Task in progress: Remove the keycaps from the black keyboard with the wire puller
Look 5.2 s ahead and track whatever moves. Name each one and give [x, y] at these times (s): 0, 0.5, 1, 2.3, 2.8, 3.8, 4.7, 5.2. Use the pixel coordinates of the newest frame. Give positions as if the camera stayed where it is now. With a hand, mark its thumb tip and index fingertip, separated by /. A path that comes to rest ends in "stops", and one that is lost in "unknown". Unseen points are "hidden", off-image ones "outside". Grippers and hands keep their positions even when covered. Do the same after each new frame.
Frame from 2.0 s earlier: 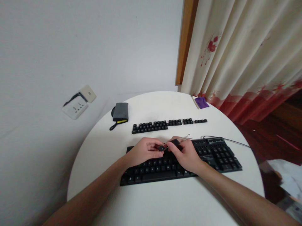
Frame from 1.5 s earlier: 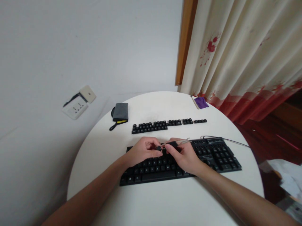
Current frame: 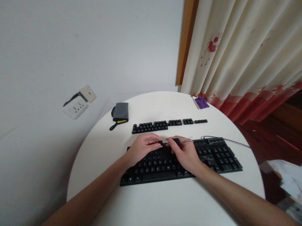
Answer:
wire keycap puller with black handle: [175, 141] [180, 138] [172, 149] [178, 130] [176, 126] [174, 126] [195, 127] [190, 138]
small black keycap: [160, 143] [160, 142] [162, 147] [175, 132] [173, 129] [170, 128] stops
left hand: [162, 146]/[161, 142] [161, 144]/[161, 138] [164, 151]/[160, 145] [140, 125]/[141, 134] [140, 125]/[142, 134] [140, 125]/[142, 134] [142, 126]/[142, 135] [150, 133]/[149, 141]
right hand: [169, 140]/[166, 146] [175, 137]/[169, 137] [166, 150]/[161, 148] [178, 135]/[179, 136] [174, 130]/[175, 132] [173, 129]/[173, 131] [192, 121]/[188, 128] [184, 137]/[185, 143]

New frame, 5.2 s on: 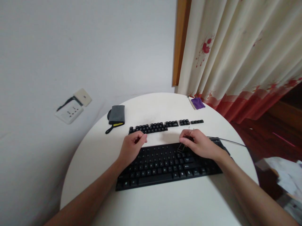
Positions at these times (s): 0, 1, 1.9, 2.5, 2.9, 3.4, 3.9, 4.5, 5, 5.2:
wire keycap puller with black handle: [185, 139] [180, 138] [170, 149] [168, 147] [170, 144] [172, 143] [172, 143] [167, 152] [172, 145] [173, 148]
small black keycap: hidden [177, 155] [157, 151] [158, 148] [158, 149] [160, 152] [157, 152] [156, 147] stops
left hand: [146, 135]/[144, 144] [147, 136]/[146, 145] [159, 157]/[161, 150] [160, 152]/[160, 147] [159, 153]/[164, 147] [159, 152]/[164, 152] [161, 156]/[159, 155] [157, 147]/[155, 148] [157, 145]/[155, 143] [157, 144]/[158, 146]
right hand: [180, 139]/[181, 144] [173, 136]/[176, 147] [165, 150]/[157, 149] [163, 147]/[158, 149] [165, 144]/[165, 154] [165, 143]/[167, 154] [166, 144]/[166, 154] [162, 153]/[158, 153] [172, 143]/[163, 134] [172, 145]/[164, 131]

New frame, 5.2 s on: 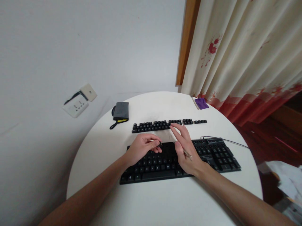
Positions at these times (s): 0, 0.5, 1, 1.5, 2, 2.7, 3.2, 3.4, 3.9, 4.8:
wire keycap puller with black handle: [178, 145] [171, 152] [182, 129] [181, 129] [177, 126] [187, 119] [190, 135] [191, 133] [193, 141] [183, 134]
small black keycap: [160, 144] [162, 149] [176, 129] [176, 130] [173, 127] stops
left hand: [161, 141]/[162, 143] [164, 147]/[160, 145] [145, 125]/[151, 132] [143, 125]/[151, 131] [142, 125]/[151, 132] [140, 124]/[149, 132] [156, 137]/[157, 144] [159, 142]/[159, 148] [158, 142]/[159, 147] [161, 145]/[163, 145]
right hand: [177, 142]/[170, 127] [163, 154]/[159, 149] [177, 131]/[178, 132] [177, 132]/[180, 134] [175, 129]/[177, 131] [185, 116]/[183, 122] [188, 126]/[185, 133] [184, 133]/[185, 134] [185, 147]/[188, 151] [178, 136]/[178, 143]

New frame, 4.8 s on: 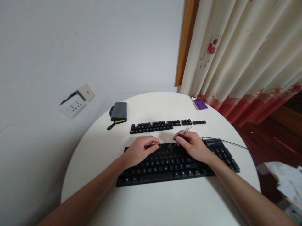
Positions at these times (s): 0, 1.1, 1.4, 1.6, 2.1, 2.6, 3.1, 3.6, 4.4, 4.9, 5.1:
wire keycap puller with black handle: [181, 136] [169, 149] [171, 145] [171, 144] [176, 141] [179, 142] [171, 152] [170, 150] [182, 128] [182, 126] [182, 124]
small black keycap: [173, 147] [157, 149] [159, 148] [159, 147] [160, 148] [158, 147] [160, 150] [160, 148] [178, 131] [178, 127] [177, 128]
left hand: [159, 146]/[160, 146] [161, 153]/[162, 151] [161, 152]/[164, 151] [161, 150]/[164, 145] [160, 149]/[163, 147] [160, 150]/[162, 144] [161, 156]/[163, 145] [161, 152]/[163, 143] [148, 133]/[152, 136] stops
right hand: [176, 137]/[176, 144] [165, 153]/[157, 150] [167, 147]/[160, 146] [167, 146]/[161, 145] [170, 142]/[167, 140] [176, 136]/[173, 143] [163, 154]/[158, 149] [164, 152]/[161, 148] [180, 132]/[181, 132] [180, 131]/[182, 131] [181, 126]/[180, 127]

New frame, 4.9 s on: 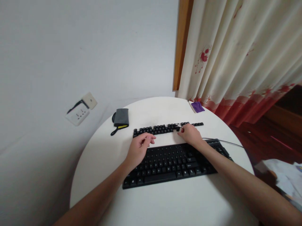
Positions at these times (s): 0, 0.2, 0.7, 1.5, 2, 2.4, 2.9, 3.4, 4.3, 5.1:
wire keycap puller with black handle: [182, 128] [182, 127] [185, 130] [182, 130] [179, 128] [188, 122] [198, 136] [199, 139] [199, 140] [198, 145]
left hand: [151, 136]/[155, 140] [151, 136]/[155, 140] [152, 136]/[155, 140] [151, 136]/[155, 141] [152, 138]/[156, 142] [157, 143]/[160, 149] [160, 147]/[162, 152] [161, 147]/[163, 152] stops
right hand: [180, 133]/[182, 134] [181, 128]/[180, 130] [183, 131]/[183, 133] [181, 133]/[181, 135] [178, 132]/[178, 132] [186, 120]/[184, 127] [192, 135]/[195, 141] [193, 146]/[197, 147] [192, 147]/[196, 146] [190, 149]/[196, 149]

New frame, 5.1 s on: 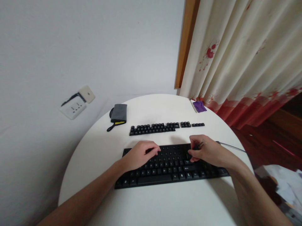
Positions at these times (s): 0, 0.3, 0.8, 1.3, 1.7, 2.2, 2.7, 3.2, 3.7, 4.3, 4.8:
wire keycap puller with black handle: [197, 147] [200, 146] [197, 150] [200, 146] [195, 142] [170, 143] [171, 149] [169, 148] [185, 128] stops
wider black keycap: [189, 156] [190, 155] [189, 156] [189, 155] [179, 148] [156, 145] [160, 150] [159, 144] [180, 132] [181, 130] [178, 129]
left hand: [159, 149]/[161, 153] [159, 149]/[161, 153] [158, 148]/[160, 152] [159, 148]/[160, 152] [158, 147]/[161, 143] [157, 150]/[160, 142] [159, 154]/[158, 148] [157, 146]/[156, 143] [147, 132]/[150, 137] stops
right hand: [189, 151]/[195, 151] [191, 151]/[197, 150] [188, 153]/[192, 154] [187, 146]/[195, 151] [181, 139]/[188, 146] [158, 139]/[163, 146] [168, 143]/[162, 148] [159, 149]/[156, 146] [182, 133]/[183, 133] [183, 133]/[184, 134] [181, 131]/[182, 132]

